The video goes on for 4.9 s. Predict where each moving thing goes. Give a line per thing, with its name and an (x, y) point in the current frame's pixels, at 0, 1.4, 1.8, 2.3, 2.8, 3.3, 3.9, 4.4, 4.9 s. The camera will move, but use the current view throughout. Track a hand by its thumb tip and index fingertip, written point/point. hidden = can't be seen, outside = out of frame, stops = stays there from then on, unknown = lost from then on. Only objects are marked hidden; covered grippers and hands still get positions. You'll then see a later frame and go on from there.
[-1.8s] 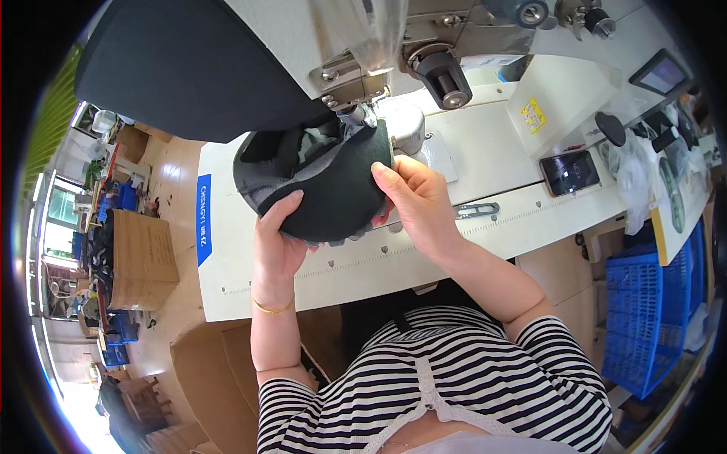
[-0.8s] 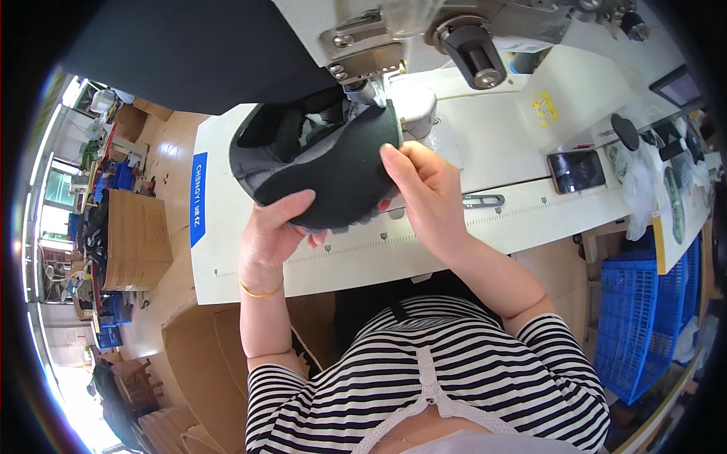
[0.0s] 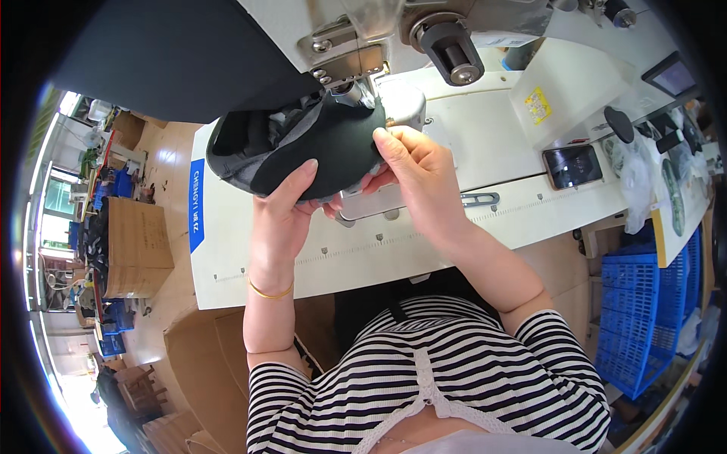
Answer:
black and gray cap: (295, 145) (308, 162) (300, 163) (293, 173) (291, 172) (286, 161) (285, 164) (254, 143) hidden
left hand: (308, 163)/(322, 152) (294, 246)/(282, 214) (237, 111)/(264, 108) (198, 129)/(230, 115) (175, 153)/(204, 133) (175, 142)/(206, 122) (178, 135)/(206, 118) (197, 92)/(217, 90) (197, 159)/(202, 151)
right hand: (382, 134)/(366, 156) (381, 144)/(366, 158) (365, 152)/(352, 169) (378, 149)/(363, 164) (385, 142)/(366, 154) (380, 148)/(380, 172) (379, 160)/(373, 177) (341, 222)/(325, 214) (350, 276)/(341, 276)

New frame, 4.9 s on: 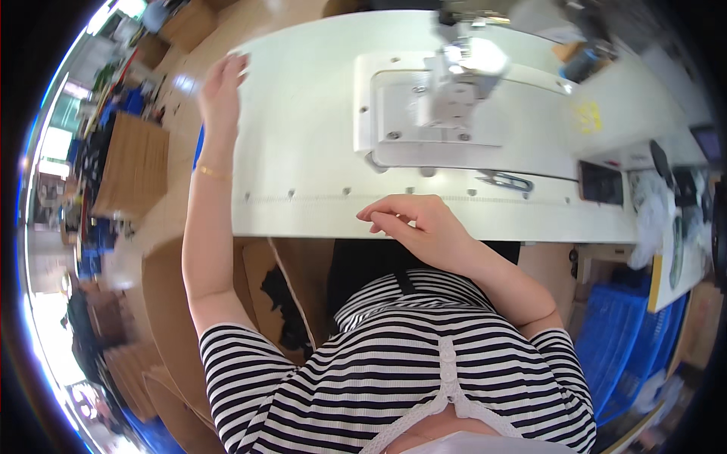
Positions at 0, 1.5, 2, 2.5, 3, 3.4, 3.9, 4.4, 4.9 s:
black and gray cap: hidden hidden (286, 291) (171, 305) (229, 179) (326, 120) (386, 187) (364, 195) (348, 150)
black and gray cap: hidden hidden hidden (122, 307) (145, 232) (210, 124) (216, 82) (220, 62) (220, 62)
left hand: (238, 61)/(244, 57) (304, 302)/(286, 294) (285, 299)/(282, 299) (172, 341)/(171, 334) (221, 234)/(230, 216) (210, 189)/(189, 168) (235, 99)/(235, 98) (224, 120)/(228, 119) (330, 210)/(359, 196)
right hand: (379, 219)/(366, 217) (207, 222)/(198, 205) (214, 224)/(193, 214) (207, 252)/(201, 233) (261, 228)/(276, 149) (367, 157)/(355, 158) (439, 203)/(431, 190) (434, 193)/(422, 187) (435, 127)/(426, 132)

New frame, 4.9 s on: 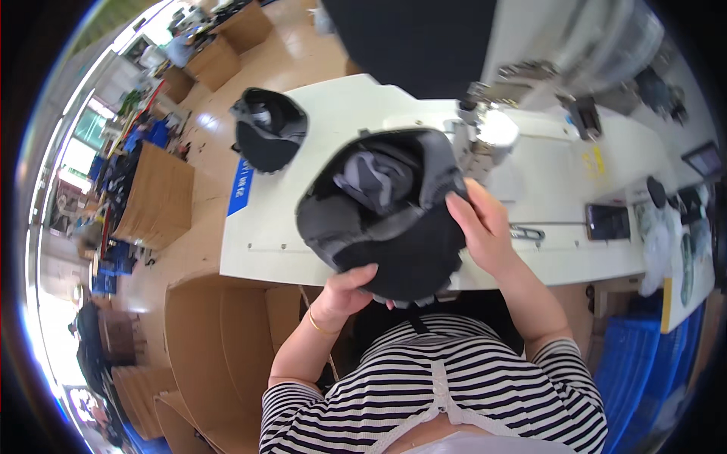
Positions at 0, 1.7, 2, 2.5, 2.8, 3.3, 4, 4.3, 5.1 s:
black and gray cap: (384, 216) (394, 156) (402, 154) (408, 156) (405, 148) (403, 140) (403, 140) (393, 151) (395, 171)
left hand: (368, 267)/(392, 255) (382, 215)/(397, 191) (398, 193)/(410, 173) (395, 195)/(410, 173) (398, 181)/(412, 160) (417, 167)/(426, 145) (444, 154)/(450, 143) (461, 151)/(460, 144) (322, 107)/(356, 105)
right hand: (456, 195)/(449, 199) (479, 180)/(463, 207) (482, 178)/(464, 204) (478, 196)/(465, 221) (478, 181)/(465, 205) (484, 162)/(465, 181) (488, 155)/(469, 174) (489, 155)/(473, 170) (460, 188)/(438, 187)

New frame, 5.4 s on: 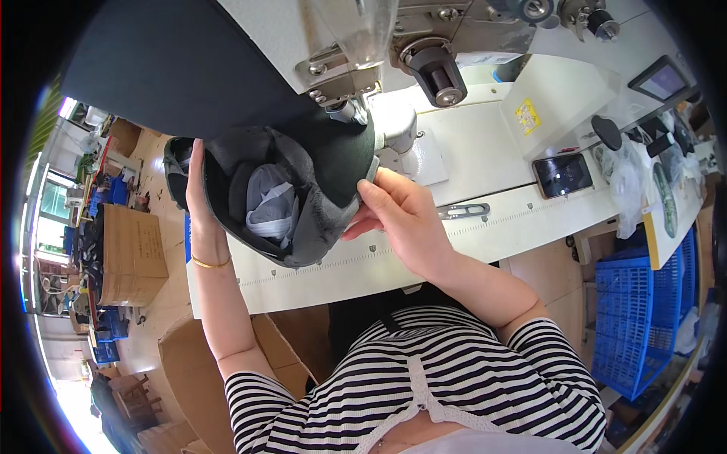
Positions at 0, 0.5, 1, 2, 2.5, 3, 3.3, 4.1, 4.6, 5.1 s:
black and gray cap: (289, 188) (285, 189) (281, 192) (279, 190) (268, 128) hidden hidden hidden hidden hidden
black and gray cap: (177, 170) (177, 170) (177, 170) (177, 170) (177, 170) (194, 181) (217, 187) (280, 198) (287, 183) (289, 176)
left hand: (199, 142)/(236, 125) (180, 161)/(208, 135) (171, 167)/(196, 142) (170, 159)/(193, 134) (201, 79)/(210, 80) (181, 169)/(171, 181) (191, 187)/(205, 196) (287, 231)/(284, 210) (279, 190)/(275, 163) (277, 201)/(282, 169)
right hand: (364, 185)/(344, 193) (377, 171)/(355, 185) (378, 170)/(362, 189) (384, 159)/(357, 177) (339, 221)/(325, 213) (347, 262)/(340, 262) (328, 229)/(323, 226) (367, 205)/(355, 215) (377, 172)/(362, 190) (372, 174)/(358, 194)

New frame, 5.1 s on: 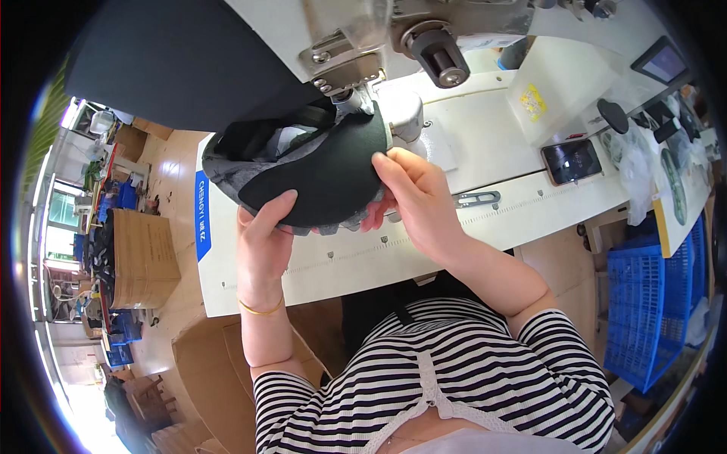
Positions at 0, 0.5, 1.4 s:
black and gray cap: (298, 166) (298, 164) (289, 151)
left hand: (286, 193)/(291, 161) (294, 195)/(298, 160) (312, 164)/(309, 140)
right hand: (380, 162)/(367, 183) (382, 159)/(368, 185) (377, 140)/(366, 168)

